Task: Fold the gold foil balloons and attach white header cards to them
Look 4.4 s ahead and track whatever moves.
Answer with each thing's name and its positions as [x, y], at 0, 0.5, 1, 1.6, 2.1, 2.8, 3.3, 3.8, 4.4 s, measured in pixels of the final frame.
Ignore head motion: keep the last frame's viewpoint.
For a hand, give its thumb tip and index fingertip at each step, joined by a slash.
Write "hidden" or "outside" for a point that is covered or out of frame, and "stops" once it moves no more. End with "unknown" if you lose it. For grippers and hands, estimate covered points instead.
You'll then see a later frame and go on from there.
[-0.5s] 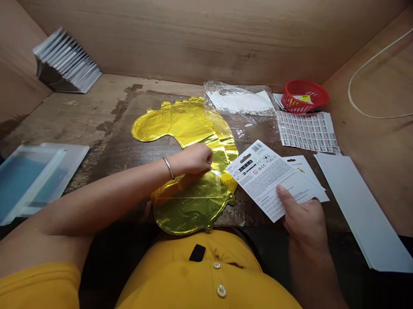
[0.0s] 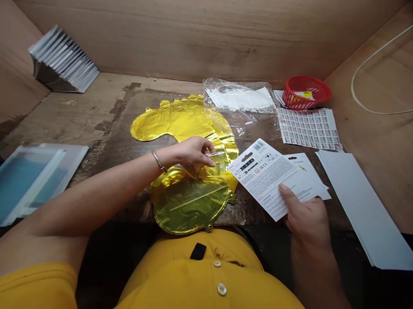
white printed header card with folded balloon: [268, 178] [286, 174] [254, 182] [237, 178] [223, 186] [212, 171] [203, 174] [198, 168] [199, 164]
clear plastic sleeve: [200, 170] [205, 173] [185, 168] [183, 167] [184, 169] [203, 167] [204, 176] [200, 173] [200, 170]
left hand: [215, 166]/[213, 158] [211, 160]/[207, 167] [203, 187]/[209, 164] [203, 183]/[208, 161] [203, 187]/[211, 167] [191, 157]/[190, 151] [186, 157]/[186, 151] [195, 170]/[197, 163] [209, 195]/[212, 171]
right hand: [280, 183]/[284, 174] [295, 179]/[300, 170] [264, 182]/[263, 176] [242, 183]/[240, 180] [229, 187]/[226, 180] [231, 193]/[224, 184] [221, 189]/[221, 199] [219, 191]/[219, 203] [227, 167]/[228, 175]

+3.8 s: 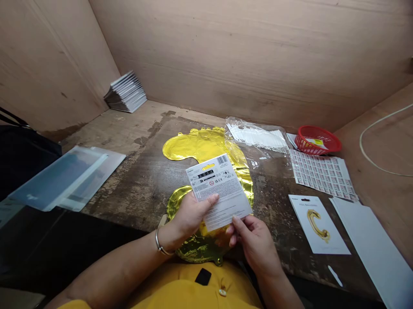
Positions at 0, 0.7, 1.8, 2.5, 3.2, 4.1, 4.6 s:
white printed header card with folded balloon: [218, 191] [216, 188] [214, 182] [215, 179] [215, 183] [213, 183] [213, 186]
clear plastic sleeve: [219, 197] [216, 193] [214, 187] [215, 183] [216, 188] [214, 188] [213, 191]
white straw: hidden hidden hidden [260, 209] [229, 203] hidden hidden
left hand: [217, 193]/[217, 187] [221, 220]/[226, 197] [219, 206]/[223, 189] [226, 197]/[222, 193] [220, 205]/[224, 186] [206, 211]/[215, 204] [191, 217]/[205, 214]
right hand: [235, 217]/[233, 230] [242, 196]/[241, 204] unknown

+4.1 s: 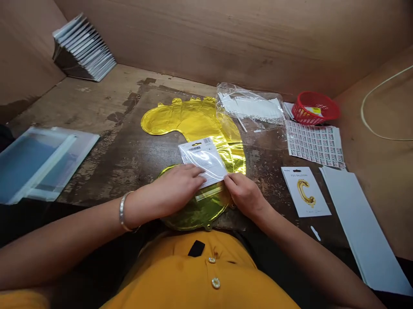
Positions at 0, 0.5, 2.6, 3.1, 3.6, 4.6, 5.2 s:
white printed header card with folded balloon: [203, 161] [202, 166] [207, 169] [204, 167] [204, 165] [195, 138] [115, 85]
clear plastic sleeve: [205, 167] [202, 171] [207, 171] [204, 168] [205, 167] [194, 139] [115, 85]
left hand: [197, 190]/[206, 183] [182, 198]/[197, 193] [204, 196]/[205, 191] [200, 188]/[198, 192] [197, 172]/[190, 141] [186, 161]/[187, 151] [130, 107]/[125, 100]
right hand: [228, 183]/[224, 186] [213, 194]/[206, 193] unknown

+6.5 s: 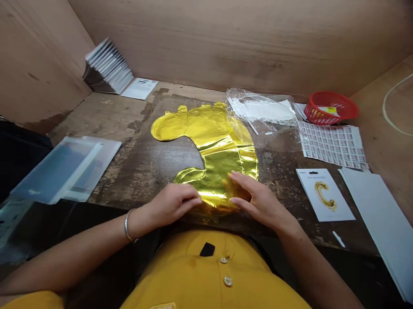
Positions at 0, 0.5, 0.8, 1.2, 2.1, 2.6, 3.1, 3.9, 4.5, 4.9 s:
gold foil C balloon: [221, 159] [226, 156] [224, 153] [227, 153] [243, 167] [262, 183] [226, 180] [210, 172] [202, 159] [209, 158]
left hand: [200, 198]/[199, 202] [196, 176]/[191, 183] [206, 185]/[198, 172] [200, 212]/[203, 213] [212, 169]/[213, 150] [202, 160]/[210, 158] unknown
right hand: [234, 198]/[228, 179] [233, 181]/[240, 191] [238, 184]/[241, 191] [242, 164]/[243, 173] unknown

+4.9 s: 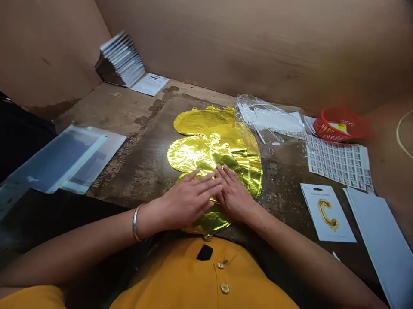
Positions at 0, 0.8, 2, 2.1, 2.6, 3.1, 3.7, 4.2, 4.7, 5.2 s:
gold foil C balloon: [216, 163] [221, 169] [216, 160] [217, 160] [216, 155] [214, 160] [231, 123] [223, 153] [218, 173] [210, 163]
left hand: [211, 202]/[218, 189] [215, 232]/[220, 204] [180, 151]/[176, 148] [180, 149]/[178, 147] [185, 141]/[183, 140] [184, 150]/[178, 143] [215, 113]/[209, 112] unknown
right hand: [217, 189]/[212, 170] [239, 234]/[235, 205] [223, 196]/[212, 182] [223, 196]/[212, 182] [224, 194]/[215, 181] [225, 195]/[213, 181] [245, 192]/[243, 169] [272, 206]/[283, 181] [240, 220]/[231, 192] [235, 172]/[240, 182]

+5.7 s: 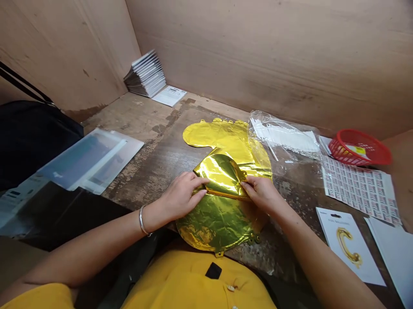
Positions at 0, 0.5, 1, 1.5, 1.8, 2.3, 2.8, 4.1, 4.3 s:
gold foil C balloon: [221, 174] [225, 174] [219, 171] [226, 173] [237, 185] [230, 195] [231, 187] [232, 191] [233, 211]
left hand: [204, 191]/[210, 180] [219, 188]/[222, 173] [206, 167]/[208, 152] [212, 182]/[216, 166] [230, 206]/[234, 202] [214, 207]/[214, 208] [215, 193]/[215, 193] [227, 208]/[221, 212] [238, 234]/[237, 227]
right hand: [242, 183]/[250, 192] [243, 181]/[243, 170] [219, 195]/[221, 174] [246, 196]/[235, 189] [247, 214]/[240, 205] [238, 233]/[231, 210] [241, 198]/[244, 208] [237, 211]/[231, 204] [246, 223]/[236, 224]

